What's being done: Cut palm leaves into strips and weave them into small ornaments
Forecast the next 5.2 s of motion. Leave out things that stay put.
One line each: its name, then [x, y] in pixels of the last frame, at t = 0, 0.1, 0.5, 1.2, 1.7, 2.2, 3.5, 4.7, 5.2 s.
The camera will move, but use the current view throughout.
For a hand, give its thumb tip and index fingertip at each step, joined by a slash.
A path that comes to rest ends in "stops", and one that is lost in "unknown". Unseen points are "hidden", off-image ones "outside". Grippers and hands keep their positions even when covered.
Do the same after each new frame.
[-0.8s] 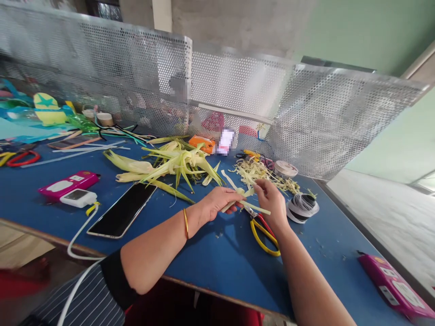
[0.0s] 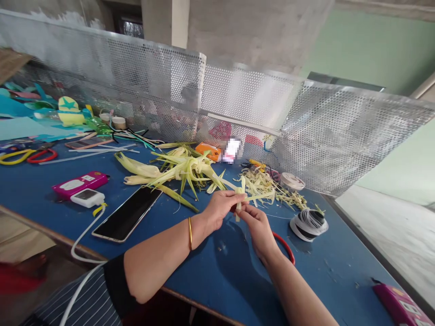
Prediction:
woven pale green palm leaf strips: [241, 201] [242, 200] [243, 201] [239, 197] [239, 196] [242, 195] [248, 209] [253, 219] [249, 206]
left hand: [252, 196]/[247, 202] [254, 198]/[248, 202] [255, 199]/[249, 202] [247, 193]/[243, 194] [250, 196]/[243, 194] [251, 198]/[246, 198] [259, 211]/[252, 217] [267, 223]/[260, 235] [256, 198]/[254, 212]
right hand: [237, 210]/[238, 218] [238, 208]/[238, 217] [241, 212]/[243, 218] [234, 209]/[231, 219] [244, 201]/[241, 206] [251, 201]/[253, 203] [253, 199]/[255, 211] [253, 199]/[255, 208] [268, 191]/[266, 199]

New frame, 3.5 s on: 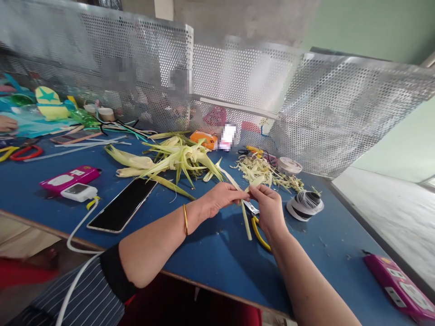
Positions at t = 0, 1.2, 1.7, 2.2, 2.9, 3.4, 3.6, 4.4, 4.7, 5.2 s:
woven pale green palm leaf strips: [243, 194] [248, 204] [244, 191] [244, 196] [240, 183] [238, 183] [238, 182] [238, 184] [237, 182] [242, 195]
left hand: [254, 195]/[247, 202] [261, 206]/[255, 219] [250, 183]/[249, 197] [252, 195]/[250, 203] [246, 185]/[244, 186] [245, 183]/[241, 180] [244, 181]/[241, 180] [244, 184]/[240, 186] [243, 182]/[239, 185] [251, 195]/[247, 202]
right hand: [248, 185]/[250, 196] [248, 184]/[250, 193] [264, 176]/[262, 184] [252, 181]/[250, 188] [236, 191]/[236, 203] [236, 194]/[237, 206] [237, 191]/[239, 205] [240, 192]/[242, 202] [241, 188]/[240, 200] [249, 185]/[252, 195]

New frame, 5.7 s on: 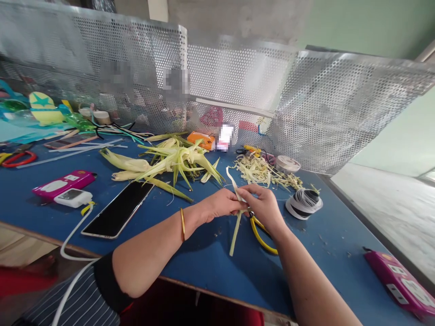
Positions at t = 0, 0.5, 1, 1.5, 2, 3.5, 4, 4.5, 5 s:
woven pale green palm leaf strips: [242, 206] [244, 203] [238, 186] [236, 188] [233, 179] [234, 189] [235, 186] [232, 187] [240, 191]
left hand: [252, 207]/[248, 215] [250, 210]/[248, 218] [244, 185]/[244, 189] [246, 189]/[241, 187] [236, 177]/[239, 178] [240, 188]/[236, 193] [240, 187]/[236, 189] [240, 184]/[237, 187] [242, 190]/[245, 192]
right hand: [239, 189]/[239, 193] [244, 186]/[247, 198] [250, 184]/[252, 195] [235, 197]/[239, 210] [239, 190]/[241, 194] [239, 193]/[236, 197] [239, 191]/[238, 195] [231, 199]/[226, 195] [248, 186]/[251, 196]

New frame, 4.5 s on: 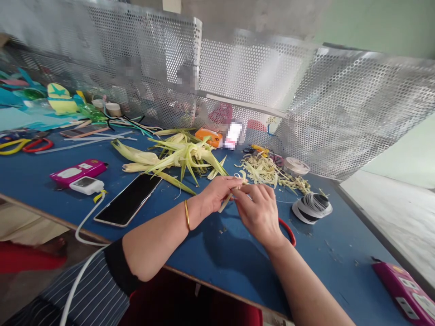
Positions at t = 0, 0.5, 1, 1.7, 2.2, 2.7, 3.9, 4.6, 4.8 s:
woven pale green palm leaf strips: [240, 185] [247, 189] [249, 190] [237, 183] [243, 187] [249, 190] [244, 185] [247, 191] [248, 191]
left hand: [248, 182]/[245, 185] [250, 188]/[252, 190] [255, 188]/[250, 192] [242, 182]/[237, 182] [250, 191]/[242, 189] [252, 192]/[250, 193] [243, 187]/[242, 183] [245, 194]/[243, 190] [244, 194]/[242, 189]
right hand: [239, 196]/[233, 192] [256, 185]/[258, 195] [254, 184]/[257, 194] [242, 194]/[237, 186] [248, 190]/[244, 194] [252, 189]/[257, 198] [253, 191]/[246, 186] [254, 184]/[254, 190] [252, 186]/[256, 193]

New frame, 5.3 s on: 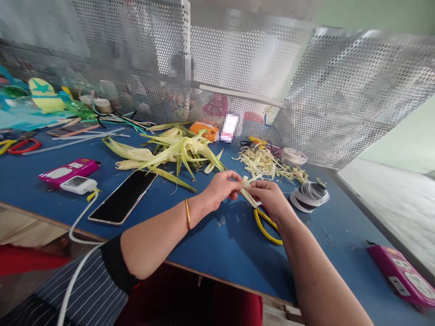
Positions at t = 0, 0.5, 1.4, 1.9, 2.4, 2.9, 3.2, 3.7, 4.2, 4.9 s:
woven pale green palm leaf strips: [245, 185] [246, 187] [245, 192] [247, 198] [248, 202] [249, 203] [246, 188] [236, 176] stops
left hand: [243, 187]/[241, 183] [244, 188]/[245, 185] [242, 192]/[246, 186] [244, 203]/[247, 204] [256, 214]/[242, 208] [263, 212]/[248, 212] [257, 194]/[249, 198] [243, 177]/[241, 184] [248, 178]/[241, 183] [246, 173]/[239, 180]
right hand: [243, 187]/[250, 194] [244, 190]/[250, 196] [246, 183]/[244, 187] [250, 183]/[249, 189] [250, 182]/[251, 188] [249, 180]/[249, 187] [252, 173]/[254, 184] [242, 181]/[247, 193] [233, 190]/[230, 192] [230, 198]/[227, 202]

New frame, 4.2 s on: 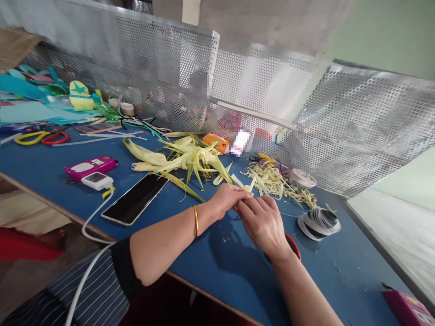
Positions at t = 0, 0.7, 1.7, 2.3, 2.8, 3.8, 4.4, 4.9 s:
woven pale green palm leaf strips: [247, 189] [247, 193] [248, 193] [250, 193] [256, 203] [260, 206] [261, 212] [262, 210]
left hand: [259, 195]/[251, 199] [258, 190]/[250, 196] [261, 194]/[248, 198] [261, 186]/[249, 197] [262, 202]/[252, 208] [271, 211]/[253, 212] [270, 213]/[252, 217] [268, 214]/[255, 219]
right hand: [243, 206]/[239, 207] [241, 214]/[236, 217] [253, 199]/[253, 212] [256, 193]/[250, 203] [264, 192]/[261, 199] [269, 190]/[265, 197] [262, 193]/[260, 198] [269, 191]/[267, 196]

